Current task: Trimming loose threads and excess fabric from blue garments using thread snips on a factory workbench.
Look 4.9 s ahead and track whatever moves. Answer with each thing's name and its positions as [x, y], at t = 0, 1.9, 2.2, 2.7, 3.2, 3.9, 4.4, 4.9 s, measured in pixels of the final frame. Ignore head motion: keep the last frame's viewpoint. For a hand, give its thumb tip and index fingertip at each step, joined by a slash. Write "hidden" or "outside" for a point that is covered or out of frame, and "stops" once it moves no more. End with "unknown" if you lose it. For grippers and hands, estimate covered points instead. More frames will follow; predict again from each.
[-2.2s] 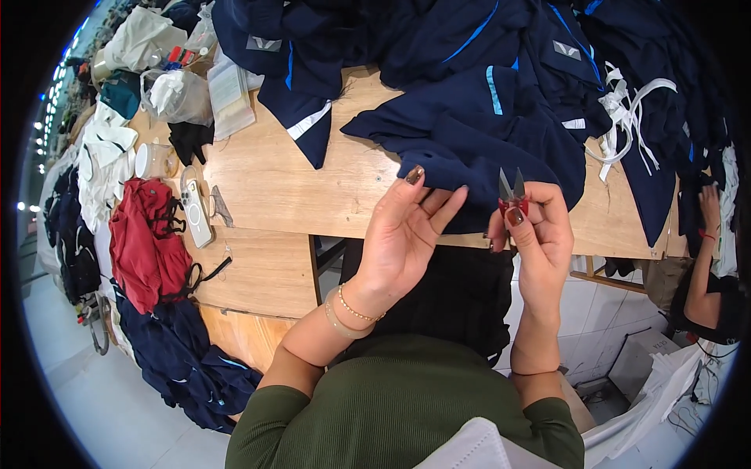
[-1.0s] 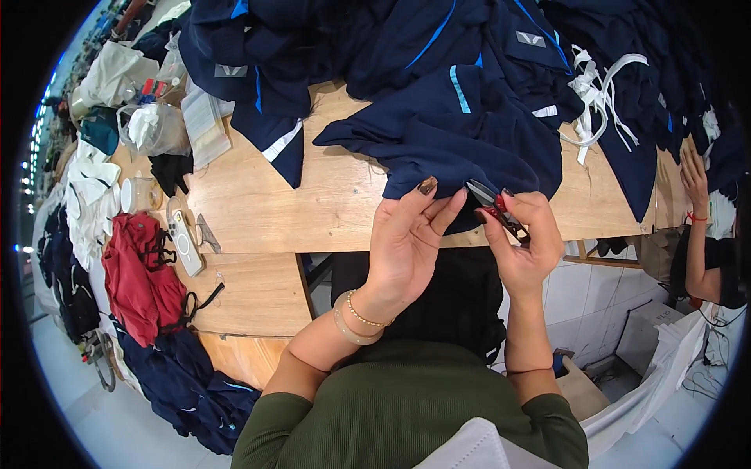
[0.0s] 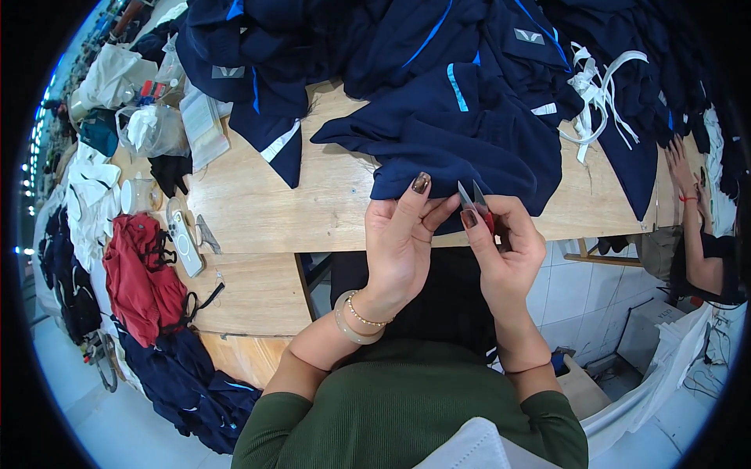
red-handled thread snips: [480, 211] [475, 212] [482, 210] [473, 212] [473, 212] [483, 205] [464, 207] [464, 205]

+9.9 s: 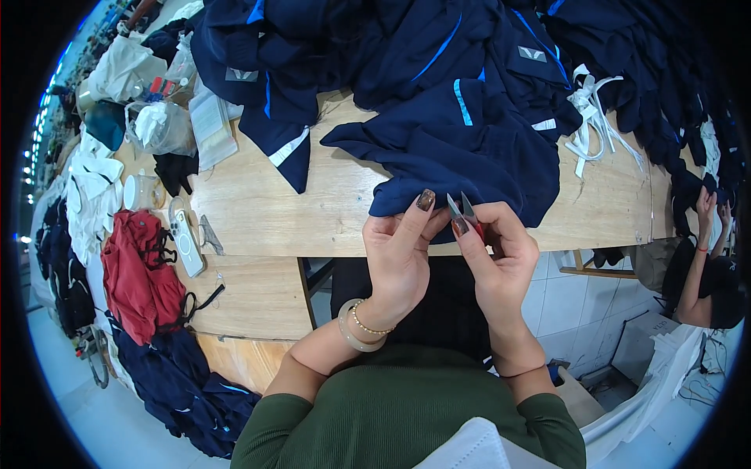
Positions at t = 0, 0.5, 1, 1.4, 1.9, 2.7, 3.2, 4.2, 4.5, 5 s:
red-handled thread snips: [468, 219] [469, 219] [483, 211] [514, 217] [503, 196] [511, 184] [520, 210] [526, 186] [524, 192] [526, 160]
left hand: [422, 204]/[424, 190] [421, 203]/[425, 190] [424, 203]/[431, 190] [400, 193]/[430, 194] [393, 192]/[432, 184] [382, 193]/[428, 182] [397, 191]/[420, 191] [396, 188]/[421, 188] [396, 189]/[421, 188] [417, 208]/[421, 197]
right hand: [459, 227]/[465, 226] [459, 227]/[464, 224] [472, 218]/[478, 216] [535, 203]/[518, 191] [493, 204]/[508, 185] [473, 210]/[499, 165] [499, 208]/[494, 191] [512, 194]/[521, 164] [498, 200]/[507, 173] [504, 162]/[496, 167]

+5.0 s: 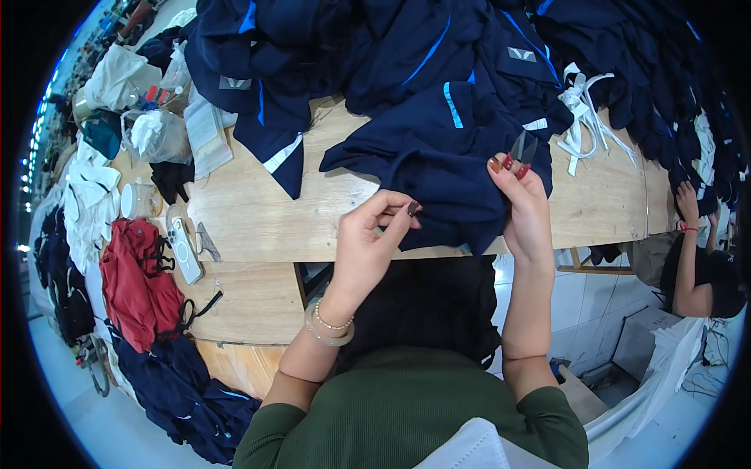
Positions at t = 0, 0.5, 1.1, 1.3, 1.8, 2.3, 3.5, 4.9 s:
red-handled thread snips: [518, 161] [517, 144] [515, 143] [434, 96] [478, 273] [555, 212] [566, 204] [549, 129]
navy shorts with light blue stripes: [446, 166] [444, 175] [442, 175] [435, 177] [434, 178] [438, 173] [436, 170] [436, 166]
left hand: [410, 211]/[414, 200] [421, 180]/[439, 184] [415, 180]/[427, 198] [368, 166]/[366, 161] [344, 194]/[348, 193] [305, 184]/[312, 180] [325, 179]/[336, 159] [376, 176]/[381, 170]
right hand: [495, 164]/[487, 169] [495, 150]/[488, 155] [482, 144]/[476, 151] [433, 104]/[432, 97] [463, 258]/[485, 253] [541, 204]/[536, 187] [535, 195]/[538, 182] [541, 135]/[535, 121]

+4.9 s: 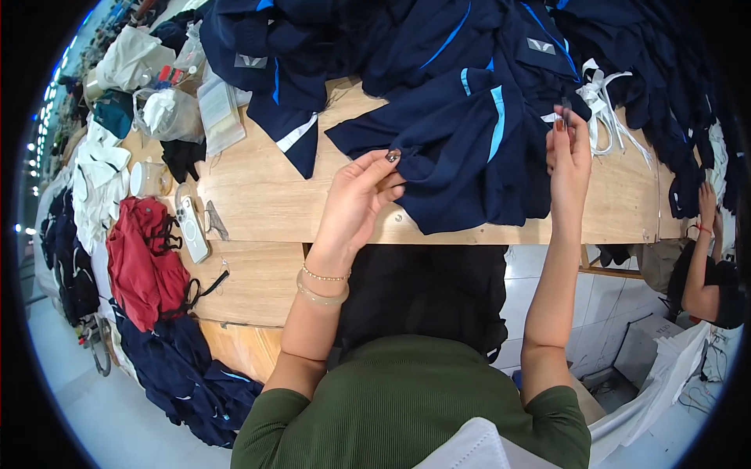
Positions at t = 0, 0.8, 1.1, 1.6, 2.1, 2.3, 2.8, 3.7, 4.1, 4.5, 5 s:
red-handled thread snips: [566, 120] [469, 167] [571, 168] [553, 148] [567, 169] [572, 176] [581, 191] [645, 204] [601, 170] [560, 169] [560, 143]
navy shorts with light blue stripes: [452, 150] [457, 142] [466, 152] [432, 129] [695, 306] [492, 198] [429, 153] [454, 190] [442, 164] [428, 166] [420, 167]
left hand: [391, 157]/[397, 151] [402, 153]/[408, 150] [354, 127]/[363, 124] [271, 94]/[281, 84] unknown
right hand: [557, 126]/[552, 111] [457, 179]/[482, 167] [555, 151]/[555, 162] [549, 151]/[553, 150] unknown

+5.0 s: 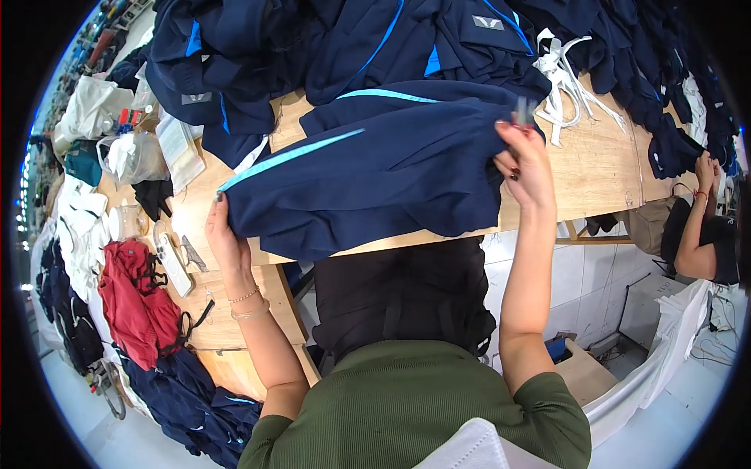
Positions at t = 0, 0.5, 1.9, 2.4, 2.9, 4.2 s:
red-handled thread snips: [521, 122] [583, 151] [547, 114] [548, 165] [555, 173] [613, 157]
navy shorts with light blue stripes: [375, 170] [391, 175] [406, 163] [415, 161] [416, 163] [433, 159]
left hand: [219, 196]/[227, 189] [208, 202]/[213, 190] [328, 207]/[320, 190] [327, 217]/[332, 206] [351, 169]/[337, 162] [355, 209]/[365, 191]
right hand: [506, 124]/[505, 122] [573, 145]/[567, 138] [519, 109]/[517, 103] [532, 173]/[529, 170] [536, 182]/[532, 177] [595, 142]/[599, 134]

